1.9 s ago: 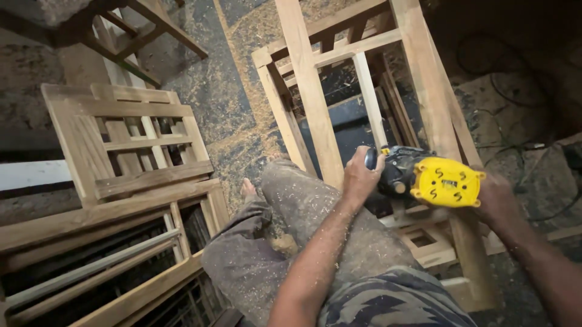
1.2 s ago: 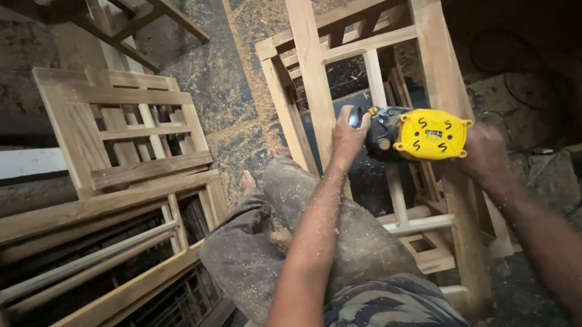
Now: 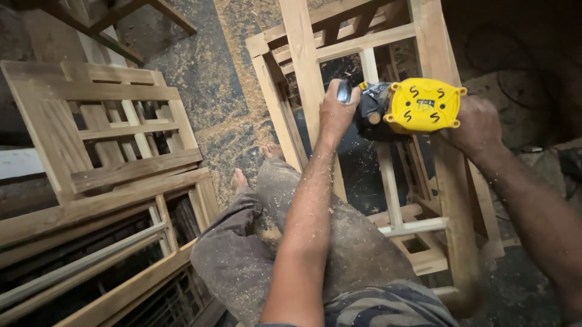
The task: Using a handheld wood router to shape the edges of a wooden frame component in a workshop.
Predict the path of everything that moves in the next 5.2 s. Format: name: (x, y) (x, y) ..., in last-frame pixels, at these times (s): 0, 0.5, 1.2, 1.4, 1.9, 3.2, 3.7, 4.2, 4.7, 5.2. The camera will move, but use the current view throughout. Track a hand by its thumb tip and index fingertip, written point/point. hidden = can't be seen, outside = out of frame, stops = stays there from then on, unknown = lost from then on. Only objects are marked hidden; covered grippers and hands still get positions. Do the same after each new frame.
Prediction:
yellow and black wood router: (409, 108) (406, 90) (403, 58) (401, 47) (396, 35) hidden (408, 39) (449, 52) (456, 52) (461, 64)
left hand: (358, 88)/(346, 85) (355, 69)/(342, 65) (351, 40)/(338, 36) (349, 30)/(338, 29) (346, 10)/(333, 11) unknown
right hand: (436, 121)/(445, 108) (430, 106)/(440, 86) (425, 75)/(439, 59) (428, 68)/(438, 51) (431, 50)/(441, 34) unknown

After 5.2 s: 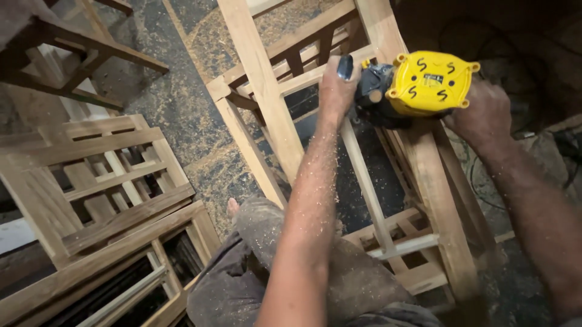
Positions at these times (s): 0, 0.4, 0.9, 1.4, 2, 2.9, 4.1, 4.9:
yellow and black wood router: (415, 88) (421, 106) (436, 160) (452, 204) (441, 186) (429, 178) (431, 173) (339, 133)
left hand: (359, 65)/(346, 61) (366, 82)/(351, 77) (385, 130)/(372, 125) (401, 176)/(389, 167) (387, 151)/(374, 142) (378, 143)/(369, 135) (379, 136)/(367, 125) (292, 112)/(281, 105)
right hand: (443, 109)/(452, 91) (452, 127)/(456, 112) (462, 184)/(471, 170) (470, 227)/(480, 212) (453, 233)/(466, 224) (437, 217)/(455, 205) (453, 201)/(462, 176) (374, 142)/(377, 121)

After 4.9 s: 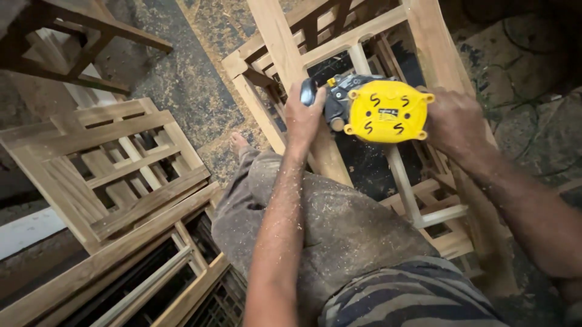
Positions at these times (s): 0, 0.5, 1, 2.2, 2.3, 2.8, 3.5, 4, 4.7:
yellow and black wood router: (376, 109) (383, 112) (393, 139) (417, 94) (408, 85) (394, 42) (389, 28) (399, 22) (406, 19)
left hand: (325, 89)/(312, 82) (330, 96)/(318, 90) (342, 120)/(327, 110) (361, 77)/(347, 68) (354, 69)/(340, 59) (335, 30)/(321, 20) (328, 10)/(317, 8) (333, 11)/(320, 5) (337, 8)/(324, 2)
right hand: (413, 117)/(418, 95) (415, 120)/(423, 102) (431, 146)/(435, 132) (457, 111)/(462, 92) (448, 103)/(455, 82) (430, 57)/(435, 40) (422, 42)/(432, 25) (424, 39)/(439, 22) (431, 38)/(446, 19)

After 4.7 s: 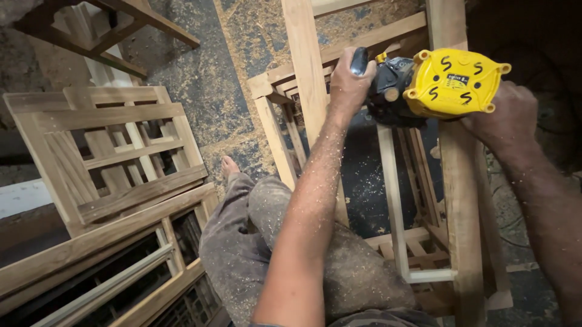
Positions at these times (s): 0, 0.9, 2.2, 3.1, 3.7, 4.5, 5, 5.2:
yellow and black wood router: (436, 86) (452, 83) (485, 77) (482, 124) (484, 201) (485, 88) (485, 75) (466, 76)
left hand: (374, 62)/(362, 52) (386, 59)/(375, 51) (413, 54)/(396, 47) (417, 102)/(399, 92) (425, 163)/(413, 156) (417, 61)/(403, 52) (411, 53)/(398, 46) (396, 58)/(383, 50)
right hand: (456, 108)/(474, 95) (470, 103)/(485, 79) (520, 95)/(537, 70) (495, 140)/(510, 127) (498, 222)/(511, 203) (499, 113)/(509, 95) (494, 98)/(508, 82) (480, 106)/(489, 85)

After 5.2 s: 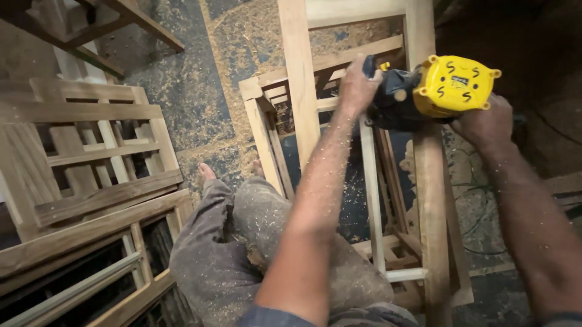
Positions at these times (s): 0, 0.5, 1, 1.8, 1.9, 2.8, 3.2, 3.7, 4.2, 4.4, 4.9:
yellow and black wood router: (436, 89) (405, 95) (401, 115) (409, 133) (396, 103) (357, 83) (347, 83) (329, 87) (323, 87) (320, 81) (316, 63)
left hand: (379, 70)/(368, 62) (350, 76)/(340, 68) (350, 95)/(335, 86) (354, 99)/(344, 90) (339, 75)/(330, 65) (304, 68)/(291, 67) (296, 72)/(284, 66) (281, 72)/(271, 70) (279, 64)/(270, 61) (278, 56)/(268, 54) (274, 39)/(265, 37)
right hand: (447, 115)/(455, 98) (426, 116)/(433, 101) (426, 133)/(428, 118) (427, 163)/(444, 138) (417, 124)/(426, 109) (386, 97)/(390, 80) (375, 101)/(379, 79) (359, 103)/(368, 87) (359, 97)/(363, 93) (357, 99)/(363, 90) (352, 87)/(358, 68)

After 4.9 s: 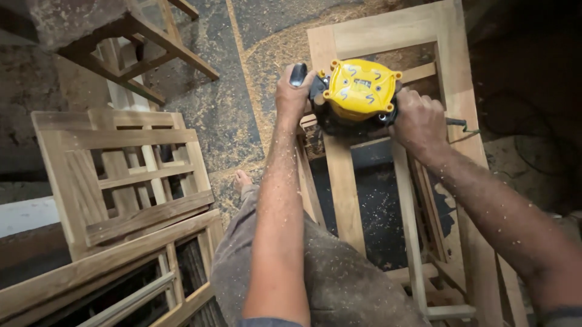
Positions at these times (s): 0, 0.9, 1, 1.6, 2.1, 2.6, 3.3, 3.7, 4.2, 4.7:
yellow and black wood router: (356, 95) (352, 60) (352, 56) (342, 53) (342, 53) (347, 56) (361, 66) (358, 59) (351, 64) (345, 62)
long wooden frame with crossbars: (400, 163) (400, 163) (400, 163) (400, 163) (400, 163) (400, 163) (400, 164) (399, 154) (398, 143) (398, 143)
left hand: (314, 74)/(305, 72) (307, 39)/(300, 42) (307, 36)/(297, 30) (293, 25)/(283, 30) (293, 24)/(290, 30) (302, 49)/(291, 47) (303, 49)/(297, 51) (304, 42)/(294, 41) (302, 39)/(295, 42) (300, 38)/(292, 38)
right hand: (393, 119)/(401, 101) (384, 80)/(397, 68) (383, 75)/(397, 62) (385, 61)/(390, 42) (384, 62)/(392, 43) (395, 90)/(404, 57) (464, 198)/(477, 193) (467, 186)/(487, 186) (457, 167)/(469, 165) (384, 74)/(385, 44)

